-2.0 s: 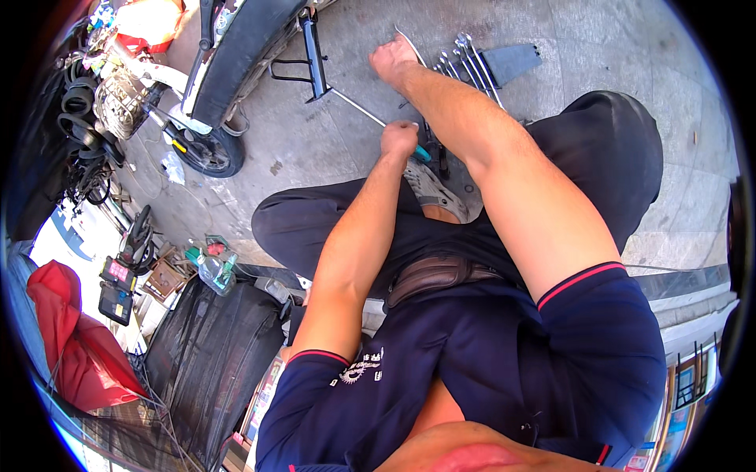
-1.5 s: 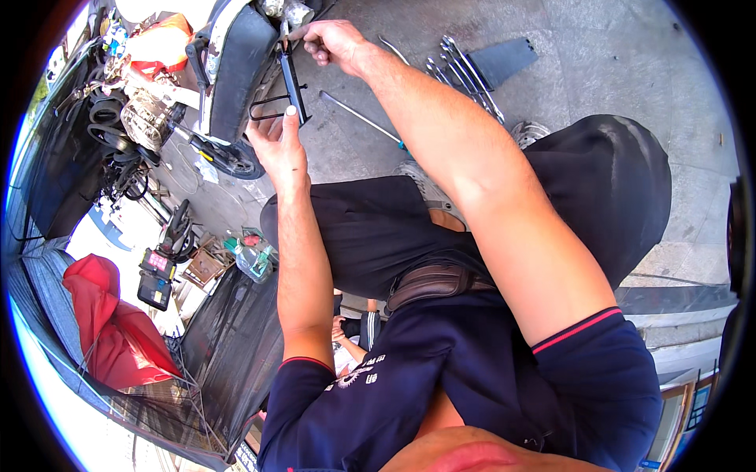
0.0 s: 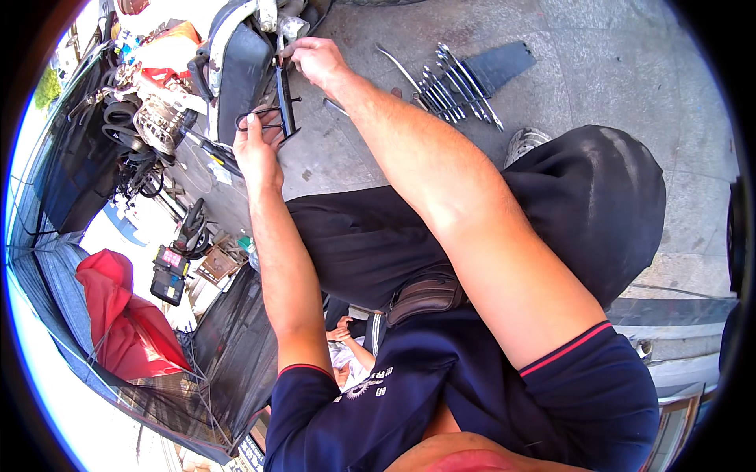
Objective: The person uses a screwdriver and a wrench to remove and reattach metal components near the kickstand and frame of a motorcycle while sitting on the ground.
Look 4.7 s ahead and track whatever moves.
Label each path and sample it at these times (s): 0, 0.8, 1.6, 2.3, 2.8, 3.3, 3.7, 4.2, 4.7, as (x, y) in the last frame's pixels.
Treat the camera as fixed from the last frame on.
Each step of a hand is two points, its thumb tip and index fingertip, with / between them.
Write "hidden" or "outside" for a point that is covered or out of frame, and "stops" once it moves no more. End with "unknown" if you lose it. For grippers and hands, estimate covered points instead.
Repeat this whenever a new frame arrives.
black metal kickstand: (285, 99) (315, 71) (330, 66) (342, 88) (324, 79) (344, 55) (344, 51) (343, 51) (339, 55)
silver open-end wrench: hidden (425, 131) (425, 131) (426, 124) (427, 118) (312, 136) (294, 63) (295, 56) (276, 72)
small thin dark metal piece: (286, 52) (400, 115) stops
left hand: (251, 117)/(262, 112) (293, 100)/(293, 92) (306, 108)/(296, 89) (273, 124)/(270, 107) (269, 130)/(268, 110) (292, 84)/(318, 72) (301, 69)/(329, 69) (298, 70)/(331, 67) (293, 74)/(326, 71)
right hand: (295, 56)/(285, 58) (389, 83)/(397, 77) (438, 138)/(453, 132) (440, 130)/(460, 124) (441, 124)/(456, 118) (355, 101)/(351, 96) (324, 49)/(321, 30) (313, 38)/(334, 38) (297, 45)/(310, 48)

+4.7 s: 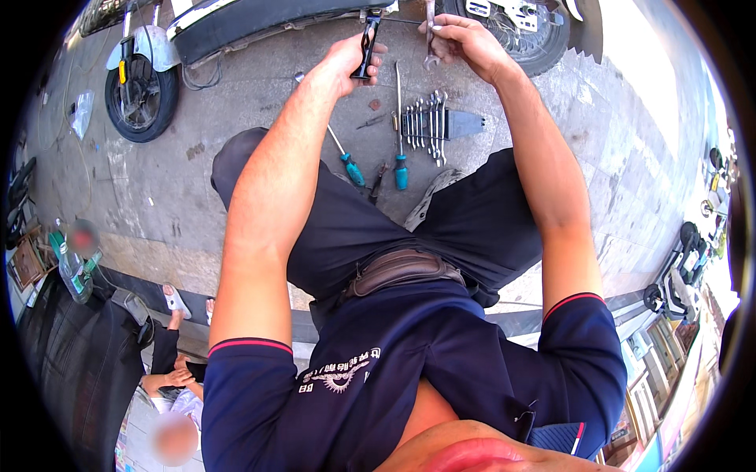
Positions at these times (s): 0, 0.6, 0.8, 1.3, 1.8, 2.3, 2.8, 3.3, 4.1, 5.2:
black metal kickstand: (367, 47) (362, 47) (365, 46) (366, 47) (366, 46) (373, 49) (379, 54) (381, 46) stops
silver open-end wrench: (430, 28) (409, 20) (413, 23) (401, 14) (394, 15) hidden hidden hidden hidden (399, 21)
left hand: (371, 31)/(384, 51) (370, 31)/(382, 49) (370, 30)/(383, 50) (370, 31)/(383, 49) (369, 31)/(380, 49) (374, 29)/(383, 47) (376, 27)/(384, 47) (380, 28)/(389, 46) (378, 29)/(391, 46) (391, 23)/(406, 47)
right hand: (435, 27)/(420, 33) (417, 32)/(414, 30) (420, 31)/(423, 28) (410, 13)/(414, 21) (403, 17)/(417, 19) (402, 15)/(428, 28) (398, 19)/(421, 39) (429, 18)/(459, 38) (406, 18)/(426, 25) (411, 30)/(431, 35)

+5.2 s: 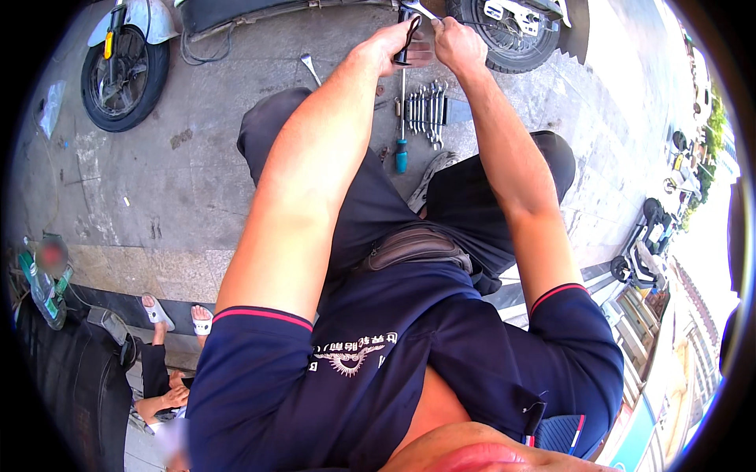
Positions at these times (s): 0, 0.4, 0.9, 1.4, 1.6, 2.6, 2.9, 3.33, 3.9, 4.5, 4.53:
black metal kickstand: (406, 35) (401, 30) (404, 35) (405, 30) (407, 26) (411, 13) (409, 9) (411, 9) (420, 12) stops
silver open-end wrench: (428, 14) (425, 11) (424, 11) hidden hidden (447, 14) (432, 11) (427, 7) (428, 11) stops
left hand: (417, 14)/(426, 38) (408, 4)/(428, 18) (413, 8)/(436, 14) (412, 8)/(434, 16) (410, 10)/(432, 20) (434, 18)/(441, 18) (439, 15)/(440, 12) (448, 15)/(443, 13) (456, 19)/(449, 18) (464, 26)/(455, 24) (464, 25)/(454, 24)
right hand: (432, 23)/(446, 29) (391, 53)/(440, 13) (394, 45)/(436, 10) (389, 35)/(437, 0) (391, 32)/(436, 2) (471, 29)/(464, 17) (447, 22)/(439, 11) (439, 12)/(426, 1) (430, 18)/(449, 24) (438, 15)/(457, 25) (438, 17)/(458, 27)

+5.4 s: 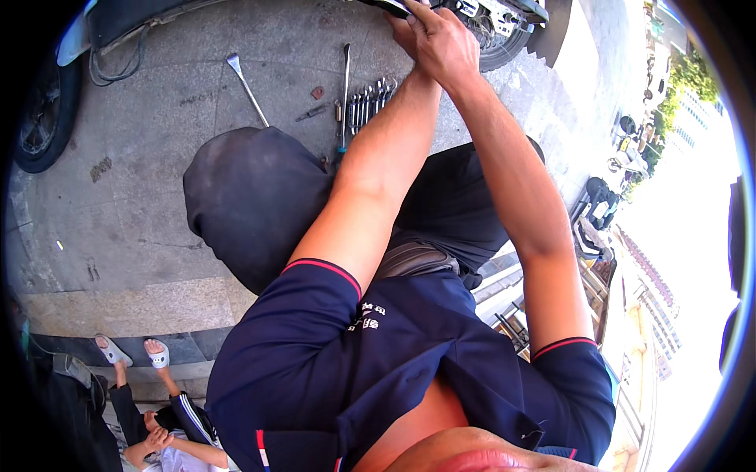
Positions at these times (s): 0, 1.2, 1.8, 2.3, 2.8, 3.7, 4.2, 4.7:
black metal kickstand: (387, 6) hidden hidden (379, 17) (333, 23) (344, 27) (333, 25) (351, 27)
silver open-end wrench: (399, 6) hidden hidden (468, 43) hidden hidden hidden hidden
left hand: (427, 7)/(411, 3) (425, 17)/(408, 13) (432, 19)/(414, 15) (419, 32)/(400, 25) (348, 31)/(351, 30) (358, 23)/(363, 28) (341, 5)/(353, 24) outside/(397, 10)
right hand: (414, 18)/(419, 7) (397, 2)/(418, 17) (402, 7)/(417, 17) (475, 41)/(472, 51) (394, 5)/(394, 9) (386, 10)/(389, 16) (351, 28)/(405, 13) (337, 47)/(418, 8)

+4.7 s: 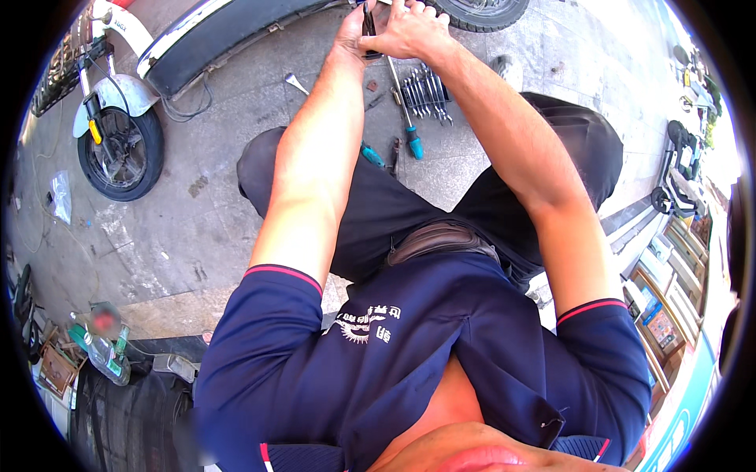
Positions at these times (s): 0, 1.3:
right hand: (358, 45)/outside (405, 8)/outside

